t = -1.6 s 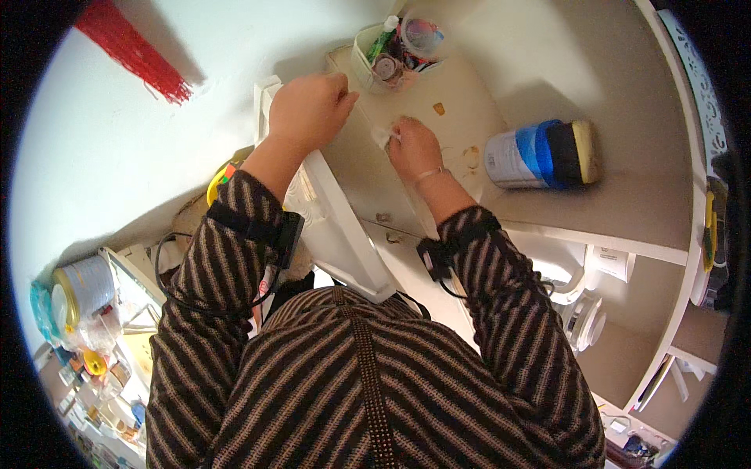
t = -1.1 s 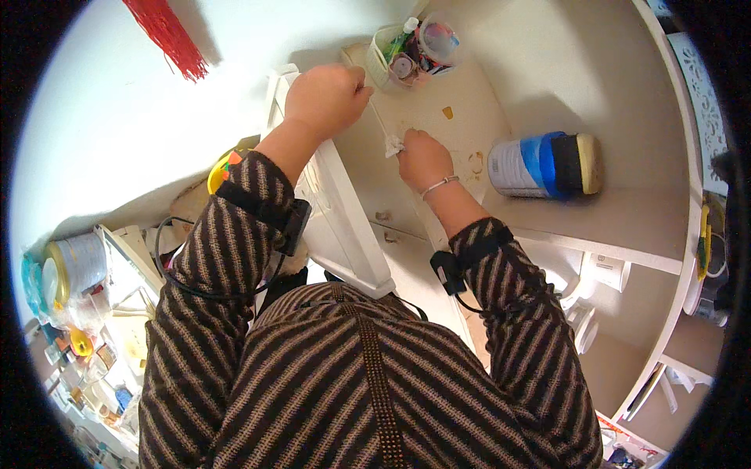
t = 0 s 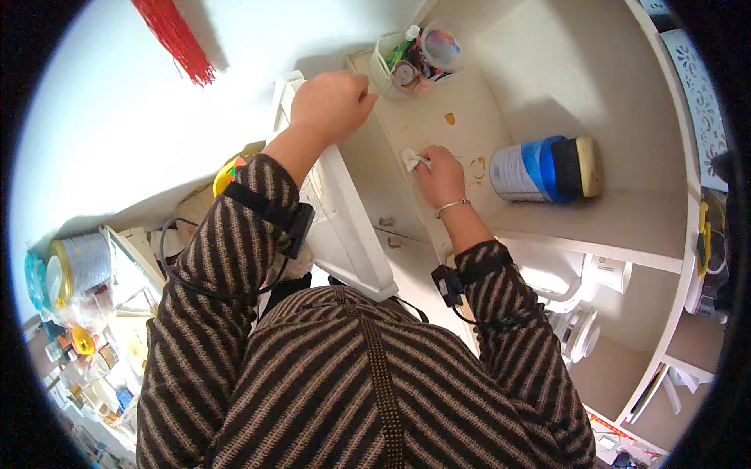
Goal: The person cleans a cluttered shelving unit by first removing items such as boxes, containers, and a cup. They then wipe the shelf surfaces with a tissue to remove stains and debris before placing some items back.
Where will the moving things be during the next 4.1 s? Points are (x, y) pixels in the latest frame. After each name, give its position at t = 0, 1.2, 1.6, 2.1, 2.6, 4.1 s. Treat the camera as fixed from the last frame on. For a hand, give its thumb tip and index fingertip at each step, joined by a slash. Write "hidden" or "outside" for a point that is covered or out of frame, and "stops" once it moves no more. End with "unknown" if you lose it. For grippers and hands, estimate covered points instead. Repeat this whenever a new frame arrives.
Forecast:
crumpled white tissue: (412, 159) (407, 131) (446, 109) (444, 112) (436, 128) (437, 140)
right hand: (421, 160)/(425, 154) (417, 131)/(419, 125) (448, 119)/(452, 116) (448, 120)/(452, 114) (443, 131)/(445, 122) (445, 146)/(447, 134)

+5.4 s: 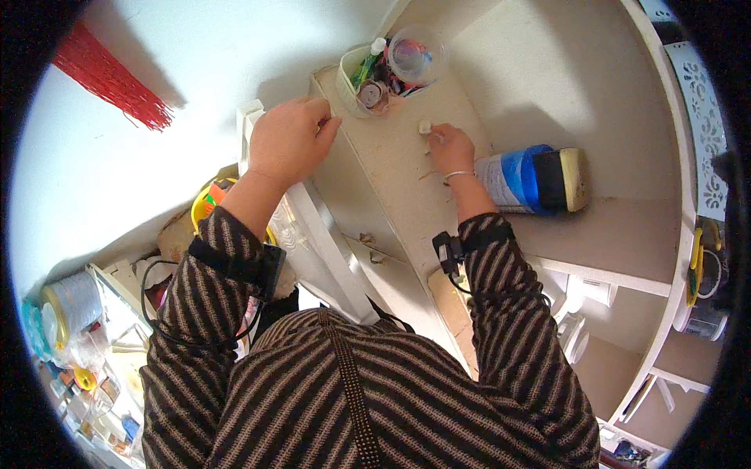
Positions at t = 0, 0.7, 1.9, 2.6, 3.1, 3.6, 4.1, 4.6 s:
right hand: (430, 136)/(434, 130) (426, 126)/(428, 119) (427, 131)/(431, 127) (431, 120)/(434, 116) (423, 128)/(429, 125) stops

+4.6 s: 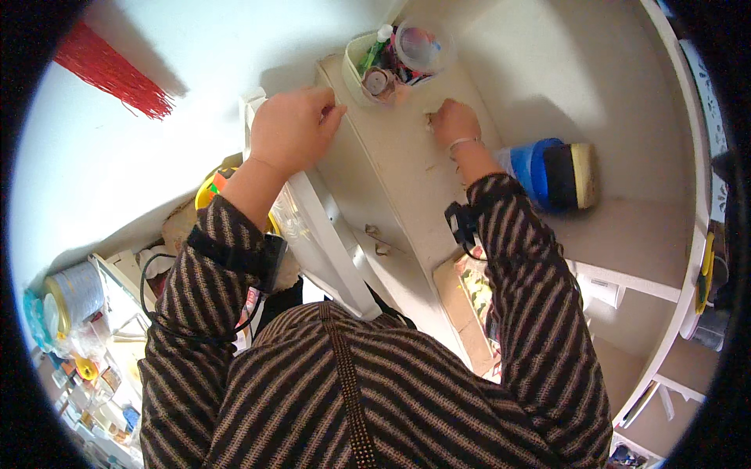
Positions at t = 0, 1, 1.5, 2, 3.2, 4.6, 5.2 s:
crumpled white tissue: (431, 118) (434, 133) (441, 118) (425, 125) (436, 135) (382, 132) (385, 126)
right hand: (432, 115)/(444, 111) (434, 128)/(446, 128) (442, 116)/(452, 116) (433, 117)/(442, 118) (438, 135)/(448, 135) (392, 134)/(398, 131) (389, 137)/(395, 133)

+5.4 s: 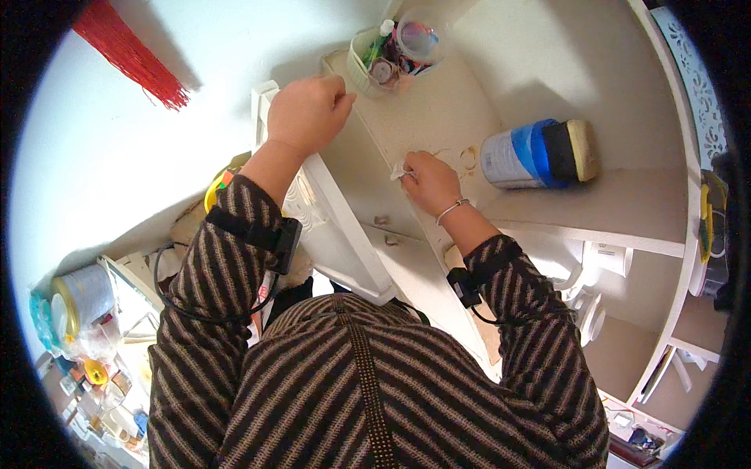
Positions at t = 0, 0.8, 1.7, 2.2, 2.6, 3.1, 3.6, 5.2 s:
crumpled white tissue: (399, 172) (386, 149) (376, 151) (419, 199) (422, 136) (440, 146) (433, 152) (452, 142)
right hand: (403, 169)/(407, 166) (395, 147)/(399, 143) (385, 146)/(387, 140) (424, 202)/(428, 195) (428, 144)/(434, 142) (442, 152)/(447, 148) (439, 154)/(445, 148) (455, 140)/(461, 138)

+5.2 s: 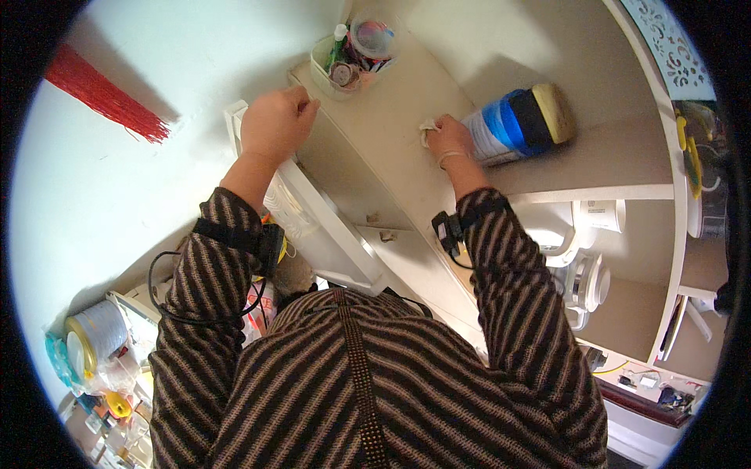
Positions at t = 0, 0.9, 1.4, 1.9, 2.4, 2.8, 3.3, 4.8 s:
crumpled white tissue: (427, 130) (415, 144) (415, 139) (416, 142) (413, 130) (408, 139) (402, 127) (439, 157)
right hand: (430, 128)/(436, 125) (413, 143)/(417, 137) (416, 140)/(421, 139) (419, 133)/(425, 128) (414, 139)/(419, 136) (417, 138)/(418, 132) (408, 132)/(410, 131) (441, 164)/(441, 150)

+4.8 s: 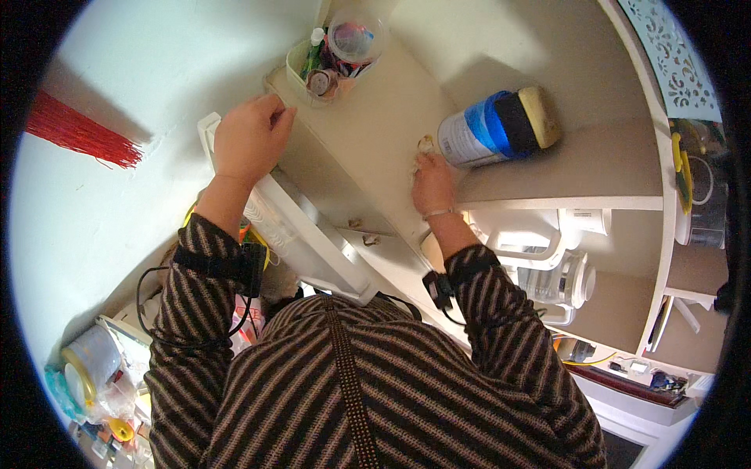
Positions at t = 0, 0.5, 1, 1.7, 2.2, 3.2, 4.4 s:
crumpled white tissue: (420, 159) (423, 151) (423, 156) (411, 150) (417, 144) (420, 129) (415, 126)
right hand: (423, 166)/(422, 153) (422, 167)/(428, 147) (416, 166)/(422, 153) (399, 162)/(415, 145) (397, 155)/(422, 139) (393, 146)/(420, 134) (388, 160)/(412, 144)

